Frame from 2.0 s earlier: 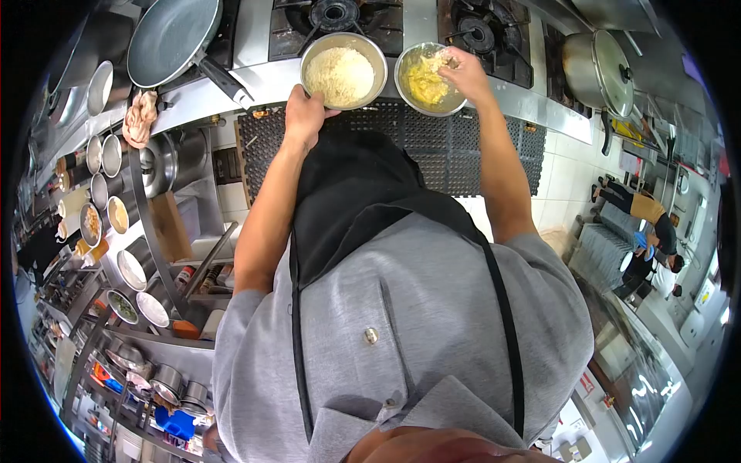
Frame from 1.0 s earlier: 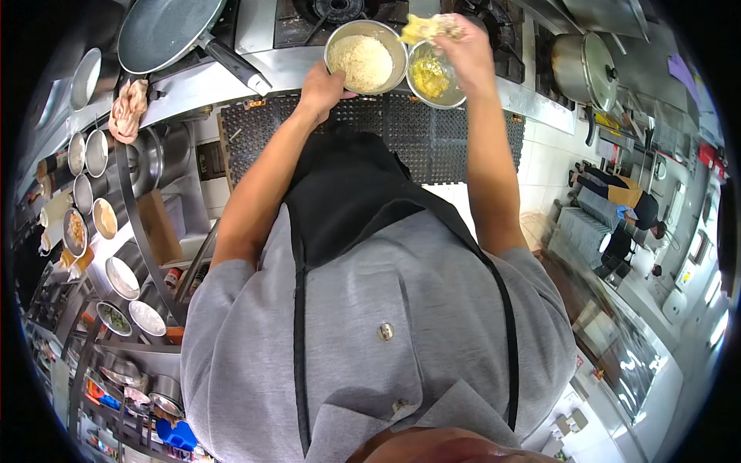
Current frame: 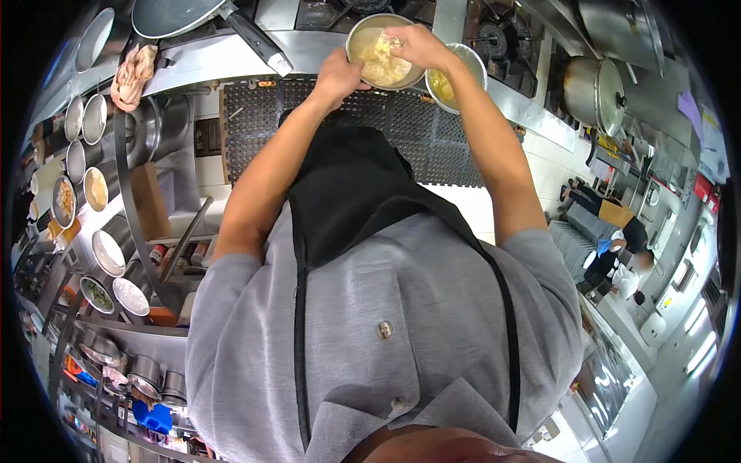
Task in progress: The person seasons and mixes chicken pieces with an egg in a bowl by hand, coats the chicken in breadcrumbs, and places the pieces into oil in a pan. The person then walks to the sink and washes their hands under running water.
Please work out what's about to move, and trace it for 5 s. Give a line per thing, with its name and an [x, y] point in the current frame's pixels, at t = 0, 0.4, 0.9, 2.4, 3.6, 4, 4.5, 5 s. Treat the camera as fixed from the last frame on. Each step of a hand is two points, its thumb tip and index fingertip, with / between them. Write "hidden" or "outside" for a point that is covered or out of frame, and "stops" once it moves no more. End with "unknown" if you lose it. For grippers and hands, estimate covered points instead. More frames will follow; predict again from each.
metal bowl of breadcrumbs: [384, 52] [386, 52] [386, 51] [392, 50] [391, 51] [395, 41] outside outside
coated chicken piece: [383, 47] [379, 46] [383, 46] [377, 63] [384, 45] [381, 40] outside hidden
left hand: [361, 62]/[359, 58] [360, 60]/[356, 59] [361, 59]/[359, 54] [363, 58]/[360, 59] [365, 57]/[362, 54] [364, 51]/[355, 48] outside outside
right hand: [391, 53]/[383, 35] [386, 42]/[381, 31] [385, 54]/[379, 34] [374, 61]/[373, 62] [393, 47]/[382, 32] [386, 48]/[387, 36] outside unknown

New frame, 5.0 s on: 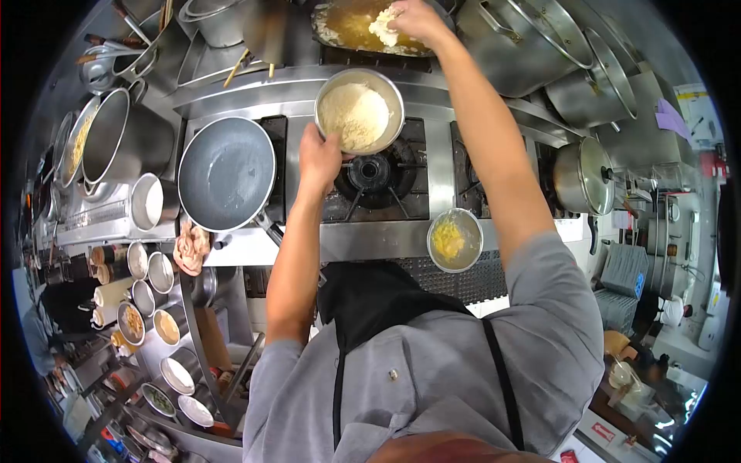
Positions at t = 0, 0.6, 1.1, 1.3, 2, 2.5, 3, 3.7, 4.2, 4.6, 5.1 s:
metal bowl of breadcrumbs: [359, 111] [370, 173] [395, 241] [397, 251] [388, 251] [386, 252] [387, 252] [390, 246] [392, 245] stops
coated chicken piece: hidden hidden [449, 237] [445, 237] [458, 236] [392, 251] [376, 246] [383, 243] [391, 234] [383, 240] [381, 241]
left hand: [336, 131]/[334, 129] [343, 189]/[338, 192] [376, 257]/[374, 257] [379, 268]/[376, 270] [370, 267]/[368, 263] [368, 265]/[368, 263] [368, 263]/[368, 263] [369, 259]/[369, 258] stops
right hand: [386, 25]/[386, 21] [503, 61]/[501, 58] [459, 250]/[450, 243] [453, 247]/[445, 241] [463, 232]/[459, 224] [409, 249]/[403, 241] [382, 246]/[371, 232] [395, 243]/[394, 233] [394, 235]/[387, 235] [380, 237]/[378, 238] [381, 237]/[377, 241]

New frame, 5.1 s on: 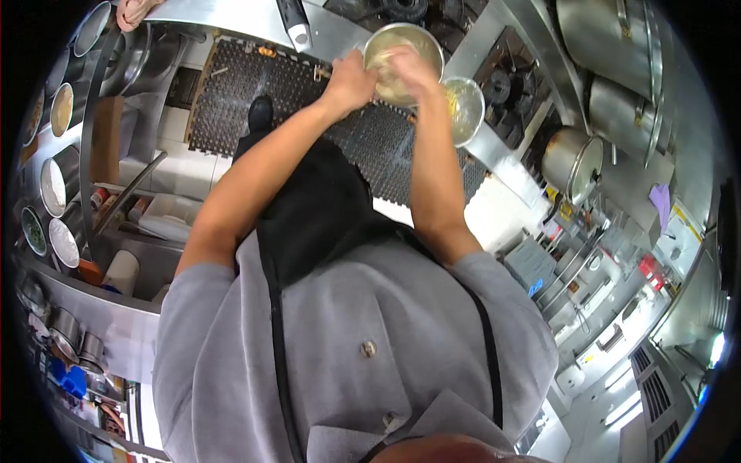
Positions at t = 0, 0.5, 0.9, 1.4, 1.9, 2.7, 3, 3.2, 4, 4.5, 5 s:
metal bowl of breadcrumbs: [403, 64] [401, 63] [401, 64] [402, 67] [402, 67] [418, 57] outside outside outside [75, 117] hidden
coated chicken piece: [384, 61] [382, 54] [382, 58] [411, 60] [400, 75] [400, 54] outside outside hidden hidden hidden
left hand: [368, 70]/[359, 65] [369, 81]/[362, 76] [369, 71]/[356, 63] [368, 69]/[357, 66] [371, 70]/[366, 66] [381, 54]/[376, 44] outside outside outside [68, 177]/[66, 160] unknown
right hand: [389, 57]/[378, 59] [390, 47]/[383, 35] [395, 60]/[393, 47] [416, 73]/[418, 56] [411, 78]/[408, 71] [406, 60]/[399, 47] [463, 3]/outside outside unknown

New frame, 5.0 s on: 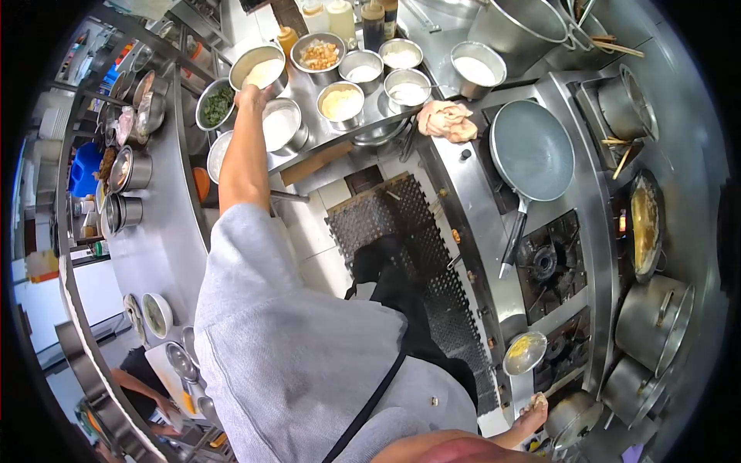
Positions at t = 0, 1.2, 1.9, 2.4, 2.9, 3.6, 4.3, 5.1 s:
metal bowl of egg mixture: [524, 353] [494, 437] outside outside [564, 460] outside stops
left hand: [254, 80]/[249, 80] [496, 426]/[500, 422] outside outside [568, 455]/[568, 453] [553, 462]/[554, 460] [594, 452]/[599, 454] [583, 455]/[583, 454]
right hand: [541, 399]/[541, 395] outside [414, 457]/[412, 456] outside outside outside outside [595, 447]/[593, 446]

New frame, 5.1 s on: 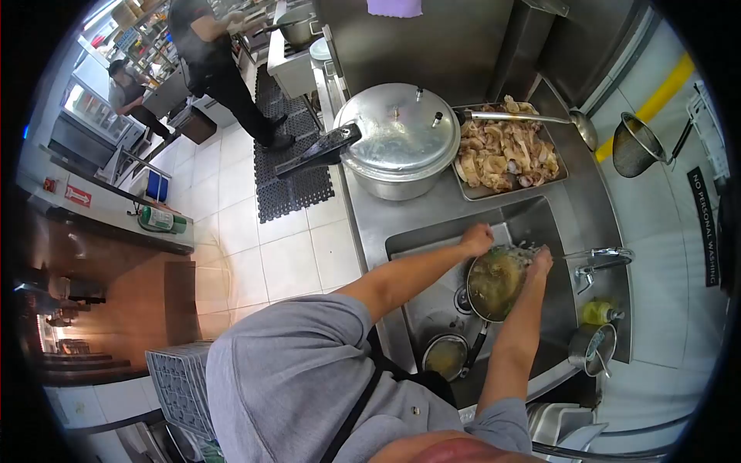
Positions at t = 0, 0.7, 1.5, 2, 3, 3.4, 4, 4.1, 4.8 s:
left hand: [491, 237]/[490, 237] [546, 250]/[542, 261] [547, 253]/[548, 258] [543, 248]/[542, 257] [575, 240]/[580, 258] [572, 265]/[566, 276] [574, 229]/[586, 255] [577, 231]/[584, 258] [502, 276]/[498, 279]
right hand: [543, 246]/[536, 248] [527, 269]/[527, 257] [529, 276]/[540, 255] [530, 279]/[533, 260] [587, 240]/[582, 233] [572, 259]/[568, 249] [563, 247]/[562, 242] [566, 248]/[567, 242] [584, 277]/[576, 282]

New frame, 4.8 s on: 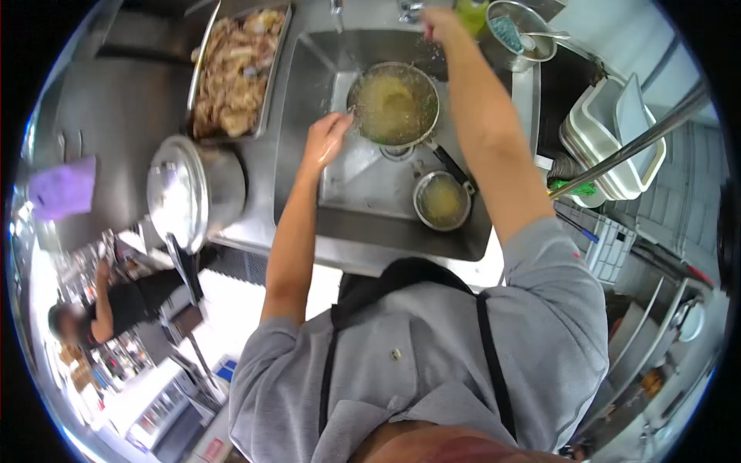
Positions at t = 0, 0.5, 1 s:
chrome faucet handle: [413, 14] [368, 85] [282, 281]
left hand: [343, 125]/[346, 130] [322, 333]/[325, 332] [341, 370]/[346, 369]
right hand: [419, 12]/[421, 23] [427, 143]/[427, 136] [303, 310]/[295, 308]

